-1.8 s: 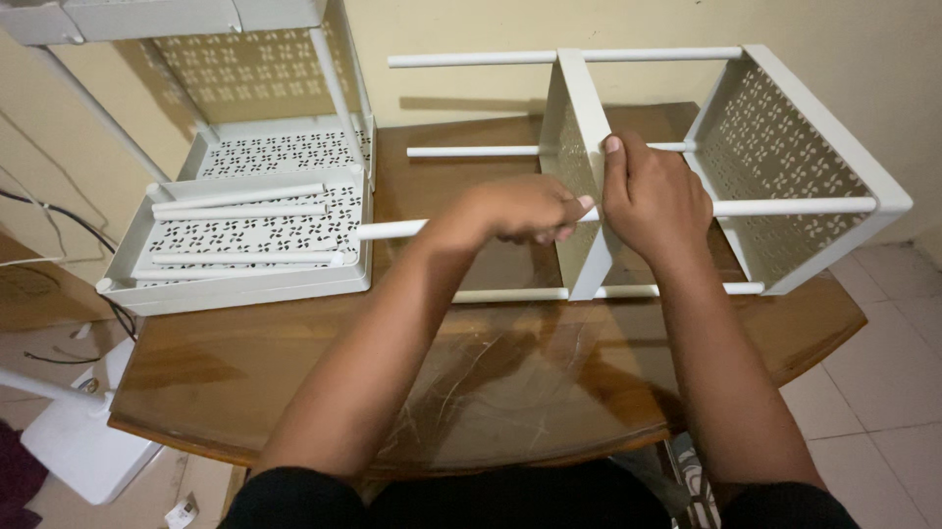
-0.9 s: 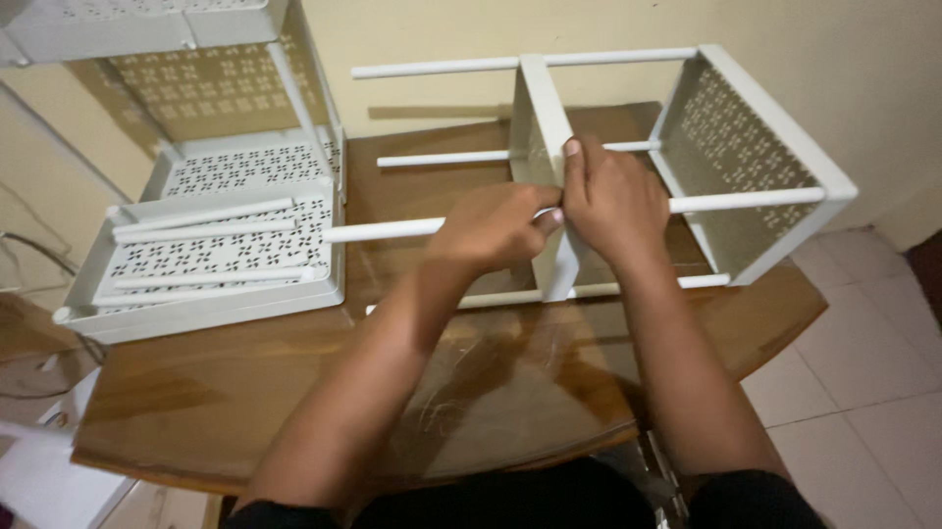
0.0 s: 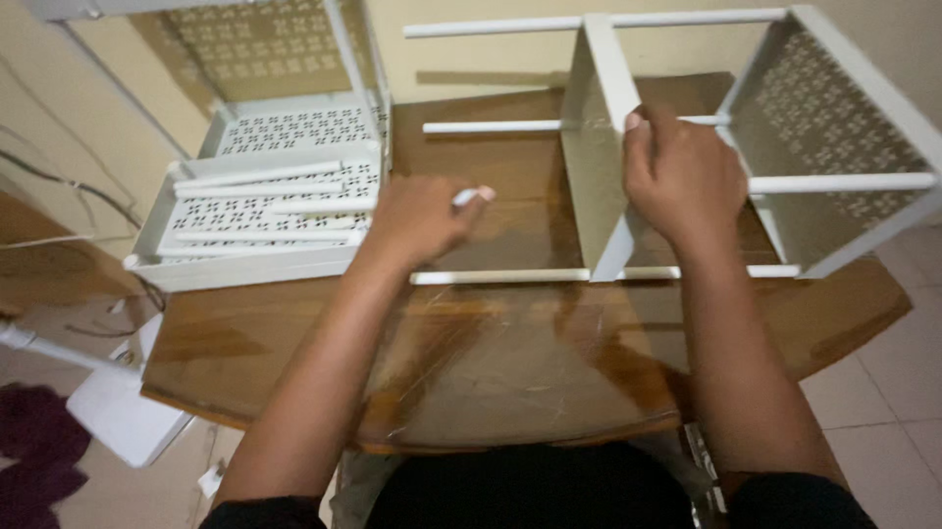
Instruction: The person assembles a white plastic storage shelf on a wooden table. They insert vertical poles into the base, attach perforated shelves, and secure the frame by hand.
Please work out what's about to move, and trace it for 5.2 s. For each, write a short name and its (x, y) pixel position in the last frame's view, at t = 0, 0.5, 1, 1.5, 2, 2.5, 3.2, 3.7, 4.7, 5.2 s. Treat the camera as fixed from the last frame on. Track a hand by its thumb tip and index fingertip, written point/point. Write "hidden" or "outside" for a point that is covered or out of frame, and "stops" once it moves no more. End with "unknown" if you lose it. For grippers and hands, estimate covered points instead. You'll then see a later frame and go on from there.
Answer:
white two-tier plastic shelf frame: (714, 147) (686, 150) (685, 160) (705, 156) (724, 135) (747, 96) (762, 87) (757, 118) (743, 118) (744, 120)
white plastic pole: (380, 204) (269, 224) (258, 227) stops
white plastic pole: (500, 276) (500, 276) (500, 276) (495, 282) (502, 268) (494, 232) (444, 120) (432, 86) (434, 75) (442, 85)
left hand: (484, 199)/(472, 213) (363, 203)/(358, 203) (447, 220)/(455, 210) (529, 300)/(542, 272) (534, 300)/(565, 253) (594, 242)/(580, 215) (594, 116)/(588, 69) (582, 88)/(567, 60) (596, 69)/(561, 100) (617, 54)/(557, 112)
right hand: (641, 133)/(643, 135) (634, 123)/(637, 130) (640, 142)/(643, 152) (651, 159)/(644, 149) (686, 235)/(680, 221) (657, 233)/(680, 194) (662, 138)/(703, 100) (595, 139)/(619, 10) (610, 77)/(626, 21) (616, 99)/(631, 25)

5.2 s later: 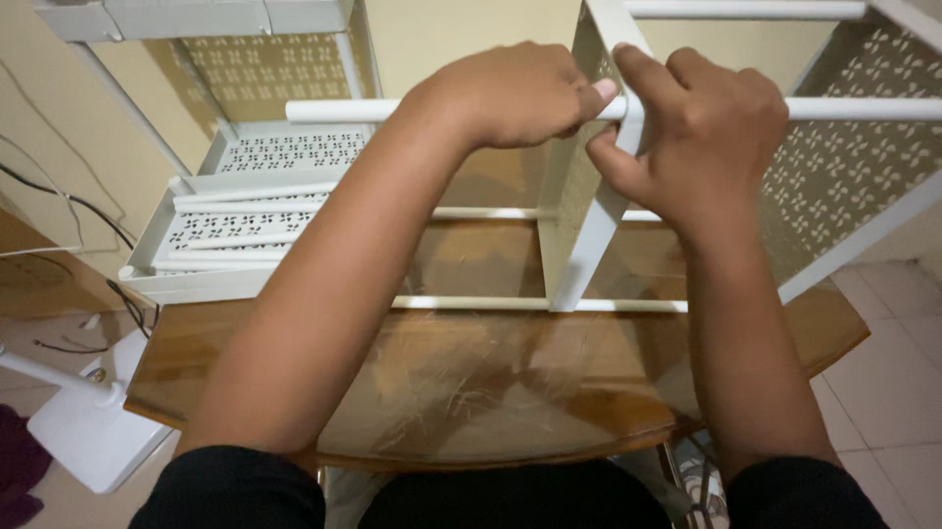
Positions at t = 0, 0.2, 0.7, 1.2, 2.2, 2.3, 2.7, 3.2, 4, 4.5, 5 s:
white two-tier plastic shelf frame: (729, 151) (733, 150) (738, 148) (737, 144) (727, 141) (725, 141) (709, 154) (687, 175) (687, 175) (696, 173) (683, 145)
white plastic pole: (453, 110) (461, 101) (473, 93) (463, 90) (407, 136) (379, 143) (335, 224) (290, 246) (243, 250) stops
white plastic pole: (459, 303) (459, 303) (459, 303) (459, 303) (459, 303) (459, 303) (459, 303) (459, 303) (466, 315) (484, 277) (493, 232)
left hand: (614, 88)/(557, 137) (613, 106)/(600, 86) (618, 102)/(613, 91) (619, 79)/(600, 103) (539, 103)/(513, 150) (521, 116)/(496, 153) (443, 224)/(424, 231) (388, 229)/(373, 230) (434, 265)/(424, 251) (360, 252)/(378, 224) (341, 243)/(320, 219)
right hand: (613, 129)/(628, 64) (624, 118)/(631, 56) (620, 124)/(632, 55) (599, 114)/(629, 51) (611, 128)/(621, 56) (616, 120)/(632, 63) (610, 135)/(649, 74) (468, 288)/(463, 275) (471, 323)/(459, 307) (488, 292)/(473, 261) (485, 240)/(501, 230)

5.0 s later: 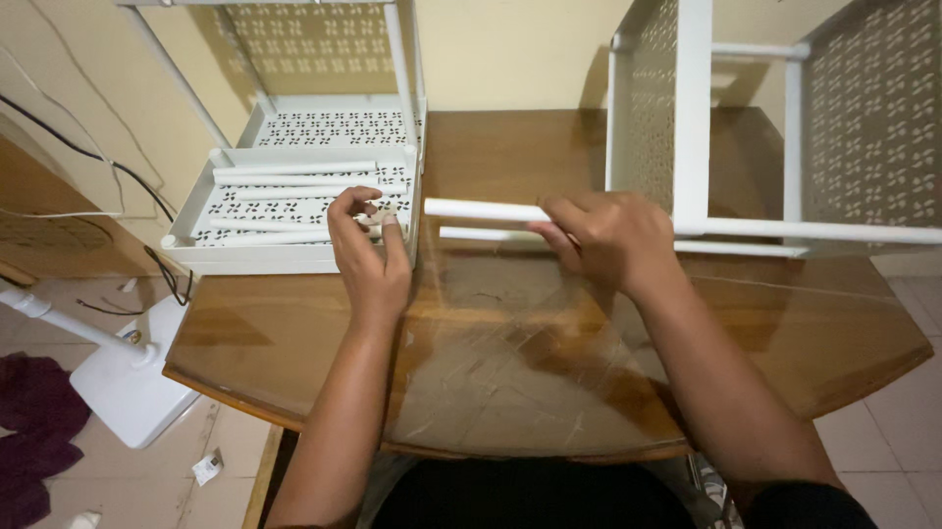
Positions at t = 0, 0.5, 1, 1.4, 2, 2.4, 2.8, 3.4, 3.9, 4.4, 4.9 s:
white two-tier plastic shelf frame: (765, 132) (739, 125) (641, 122) (616, 107) (613, 107) (612, 109) (594, 110) (582, 107) (581, 108) (585, 109) (595, 106)
white plastic pole: (548, 216) (537, 53) outside outside outside outside outside outside outside outside outside
left hand: (389, 219)/(369, 193) (377, 215)/(365, 214) (532, 176)/(493, 113) (558, 105)/(513, 15) (667, 150)/(638, 54) (691, 112)/(666, 71) (701, 107)/(669, 70) (699, 105)/(654, 54) (694, 113)/(673, 86) (695, 108)/(667, 82) (692, 115)/(656, 77)
right hand: (534, 223)/(551, 215) (526, 63)/(546, 59) outside outside outside outside outside outside outside outside outside

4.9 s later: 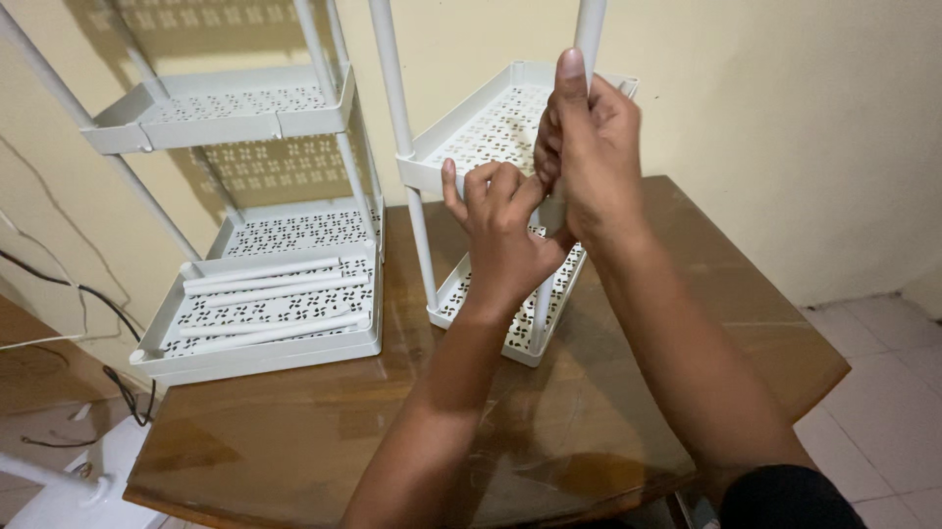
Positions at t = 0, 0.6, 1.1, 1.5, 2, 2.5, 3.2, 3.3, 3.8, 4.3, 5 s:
white plastic pole: (586, 51) (582, 48) (591, 52) (591, 55) (581, 55) (569, 58) (512, 133) (477, 154) (258, 239) (254, 324) (277, 295)
left hand: (581, 214)/(548, 190) (582, 209)/(556, 195) (583, 208)/(557, 189) (577, 213)/(548, 186) (580, 217)/(551, 198) (584, 212)/(558, 190) (498, 251)/(483, 195) (466, 268)/(462, 230) (283, 339)/(306, 331) (289, 346)/(300, 334) (331, 319)/(348, 313)
right hand: (574, 54)/(562, 121) (599, 36)/(585, 127) (596, 37)/(560, 117) (570, 46)/(557, 115) (543, 39)/(568, 117) (535, 53)/(572, 129) (540, 71)/(509, 145) (497, 106)/(473, 168) (323, 276)/(315, 263) (315, 320)/(307, 306) (387, 141)/(407, 110)

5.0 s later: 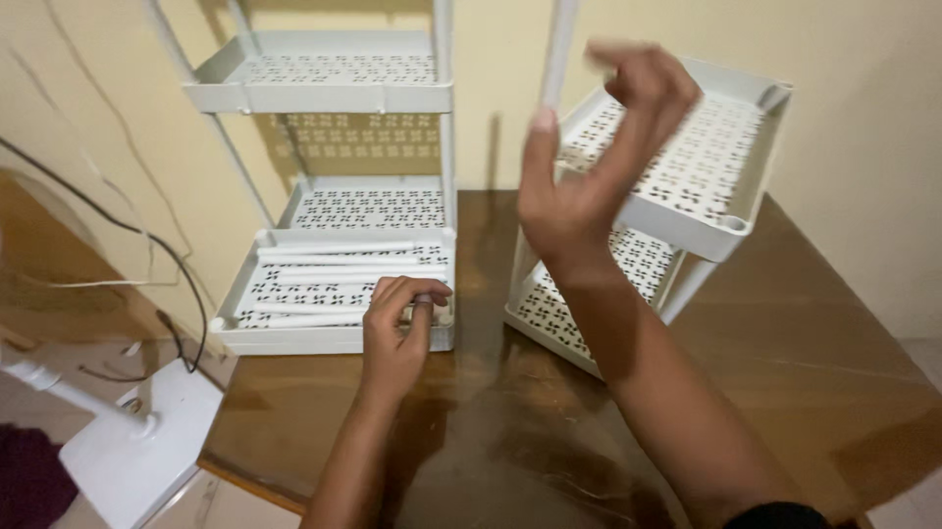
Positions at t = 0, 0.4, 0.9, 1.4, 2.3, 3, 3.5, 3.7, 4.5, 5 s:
white two-tier plastic shelf frame: (633, 223) (644, 223) (679, 230) (682, 226) (665, 217) (671, 221) (673, 219) (673, 214) (662, 213) (662, 210)
white plastic pole: (559, 51) (592, 42) (736, 55) (810, 59) (809, 58) (778, 57) (786, 58) (787, 54) (781, 59) (848, 31)
left hand: (427, 297)/(446, 294) (503, 274)/(505, 244) (648, 249)/(611, 153) (691, 242)/(676, 166) (685, 234)/(672, 195) (683, 227)/(676, 151) (692, 231)/(679, 184) (699, 228)/(682, 186) (687, 223)/(678, 145) (688, 222)/(665, 188)
right hand: (550, 118)/(593, 86) (567, 51)/(547, 79) (657, 74)/(686, 145) (740, 40)/(753, 141) (769, 12)/(732, 110) (746, 13)/(733, 140) (730, 9)/(739, 115) (749, 4)/(730, 99) (738, 111)/(704, 85) (792, 46)/(833, 32)

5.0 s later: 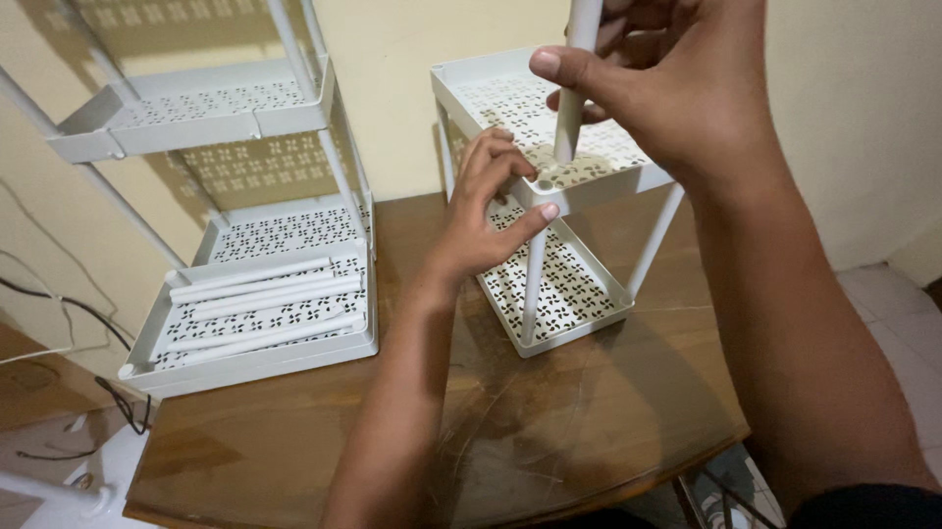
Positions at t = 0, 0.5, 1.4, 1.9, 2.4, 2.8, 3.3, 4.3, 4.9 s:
white two-tier plastic shelf frame: (556, 203) (569, 207) (570, 211) (570, 211) (570, 211) (570, 211) (543, 222) stops
white plastic pole: (580, 37) (426, 88) (283, 324) (259, 326) (285, 315) stops
left hand: (554, 212)/(533, 185) (491, 240)/(466, 174) (278, 343)/(284, 332) (283, 325)/(303, 341) (395, 323)/(383, 338) (504, 302)/(511, 286) (513, 254)/(508, 242) (466, 247)/(474, 243) (464, 244)/(474, 240)
right hand: (555, 52)/(587, 36) (437, 144)/(423, 131) (342, 322)/(332, 311) (326, 316)/(319, 310) (444, 302)/(439, 298) (597, 222)/(609, 208) (521, 244)/(526, 206) (474, 233)/(461, 203) (490, 237)/(483, 202)

